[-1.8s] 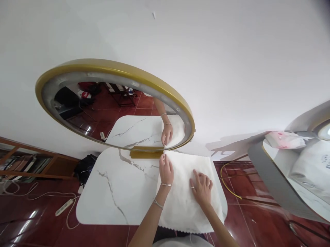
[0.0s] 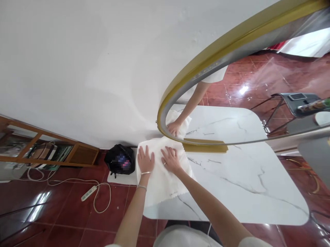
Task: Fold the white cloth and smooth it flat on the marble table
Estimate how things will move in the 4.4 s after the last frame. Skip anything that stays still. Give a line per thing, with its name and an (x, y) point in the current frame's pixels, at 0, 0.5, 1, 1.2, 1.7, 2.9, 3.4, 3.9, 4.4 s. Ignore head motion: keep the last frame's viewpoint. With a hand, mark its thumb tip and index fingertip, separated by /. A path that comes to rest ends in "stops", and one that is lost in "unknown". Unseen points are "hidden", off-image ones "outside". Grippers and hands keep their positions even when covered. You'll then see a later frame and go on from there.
white cloth: (162, 170) (175, 191) (220, 190) (207, 189) (174, 187) (276, 168) (311, 117) outside outside
left hand: (152, 153)/(147, 146) (167, 191)/(160, 179) (211, 180)/(210, 166) (198, 177)/(196, 165) (164, 177)/(158, 169) (270, 155)/(273, 152) outside outside (228, 51)/(218, 28)
right hand: (162, 158)/(161, 150) (172, 199)/(169, 184) (216, 185)/(221, 173) (202, 182)/(207, 171) (173, 182)/(173, 170) (295, 160)/(282, 159) (323, 120)/(311, 114) outside (299, 40)/outside

